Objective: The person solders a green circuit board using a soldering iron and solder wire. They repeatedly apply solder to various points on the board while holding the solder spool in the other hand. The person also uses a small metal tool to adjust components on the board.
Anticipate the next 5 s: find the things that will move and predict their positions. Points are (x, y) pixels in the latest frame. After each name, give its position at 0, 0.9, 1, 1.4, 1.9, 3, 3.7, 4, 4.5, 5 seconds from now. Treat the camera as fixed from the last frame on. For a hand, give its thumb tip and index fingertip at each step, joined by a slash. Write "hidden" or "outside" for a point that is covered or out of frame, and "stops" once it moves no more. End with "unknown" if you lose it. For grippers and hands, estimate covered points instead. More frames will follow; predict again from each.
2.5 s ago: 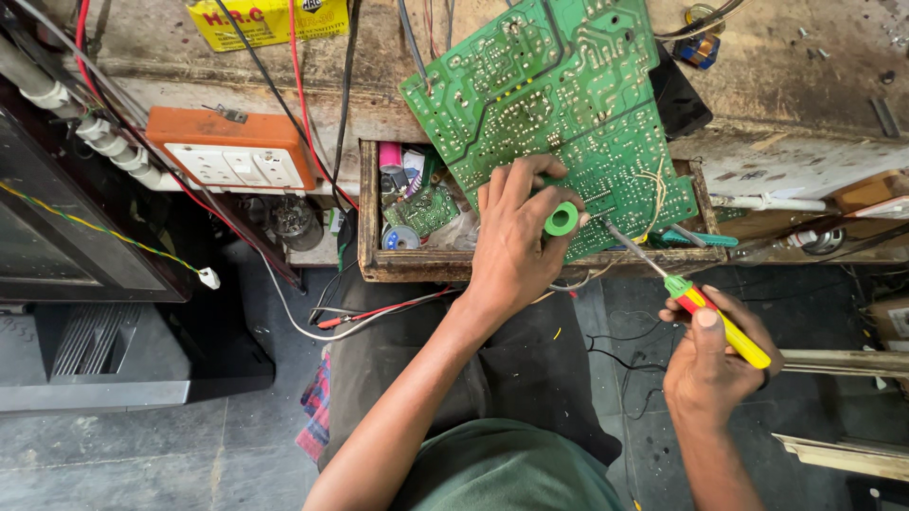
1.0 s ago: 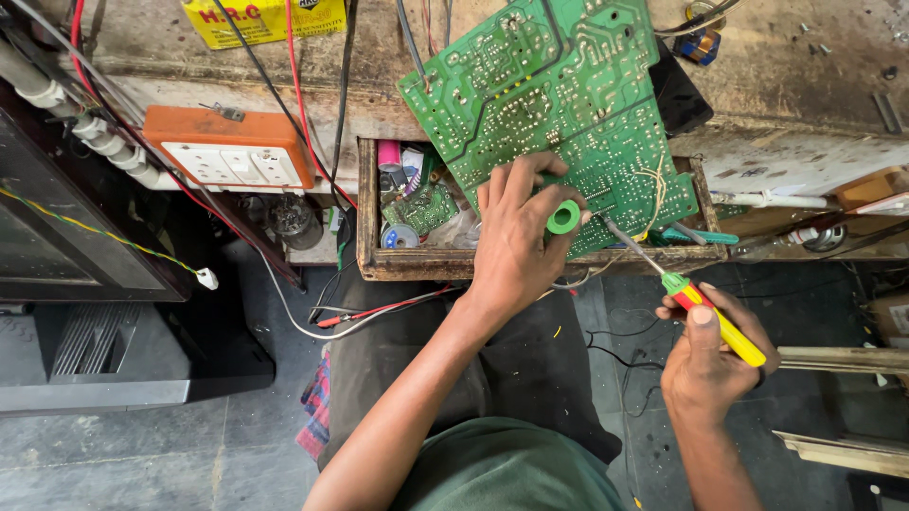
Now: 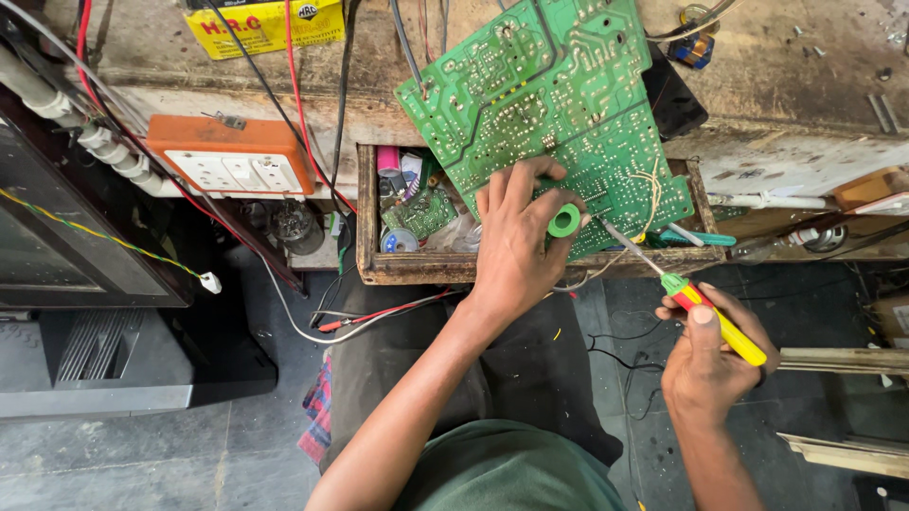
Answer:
soldering iron with yellow, red and green handle: (687, 297) (687, 300) (689, 300) (688, 297) (687, 297) (689, 299) (688, 301) (687, 301) (711, 311) (691, 331)
green solder wire spool: (564, 220) (562, 220) (562, 220) (565, 221) (567, 221) (569, 222) (572, 224) (571, 224) (557, 264) (616, 348)
left hand: (577, 229)/(577, 206) (579, 226)/(578, 207) (576, 228)/(578, 207) (578, 227)/(581, 208) (579, 231)/(582, 208) (583, 230)/(584, 209) (586, 230)/(586, 211) (586, 229)/(585, 211) (577, 263)/(575, 246) (649, 365)/(645, 344)
right hand: (699, 309)/(701, 295) (701, 312)/(702, 297) (702, 313)/(705, 298) (699, 309)/(704, 295) (700, 310)/(702, 295) (705, 311)/(705, 294) (701, 314)/(700, 297) (700, 315)/(701, 298) (727, 325)/(731, 309) (667, 356)/(696, 340)

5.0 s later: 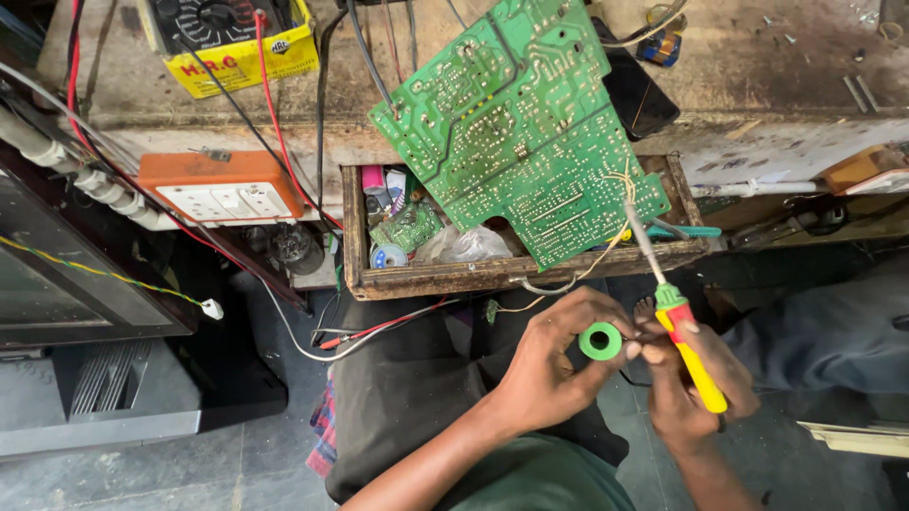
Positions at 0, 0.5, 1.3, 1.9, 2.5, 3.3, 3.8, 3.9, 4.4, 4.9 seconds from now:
soldering iron with yellow, red and green handle: (675, 318) (672, 319) (672, 306) (682, 302) (680, 294) stops
green solder wire spool: (599, 341) (580, 334) (548, 298) (516, 231) (518, 228) stops
left hand: (632, 355)/(627, 334) (591, 354)/(597, 331) (581, 303)/(576, 292) (546, 228)/(545, 213) stops
right hand: (655, 344)/(680, 327) (654, 335)/(670, 321) (655, 322)/(669, 312) (699, 318)/(689, 292) (694, 306)/(692, 284) stops

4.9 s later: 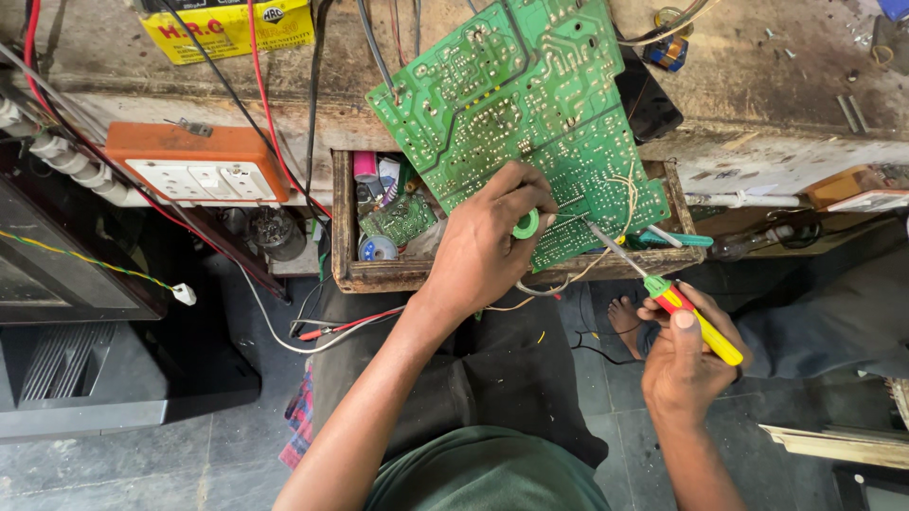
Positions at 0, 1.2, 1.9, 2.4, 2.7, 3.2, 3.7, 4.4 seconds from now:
green solder wire spool: (524, 223) (495, 254) (423, 381) (426, 373) stops
left hand: (549, 224)/(546, 209) (529, 246)/(523, 236) (451, 379)/(447, 372) (452, 369)/(450, 362) stops

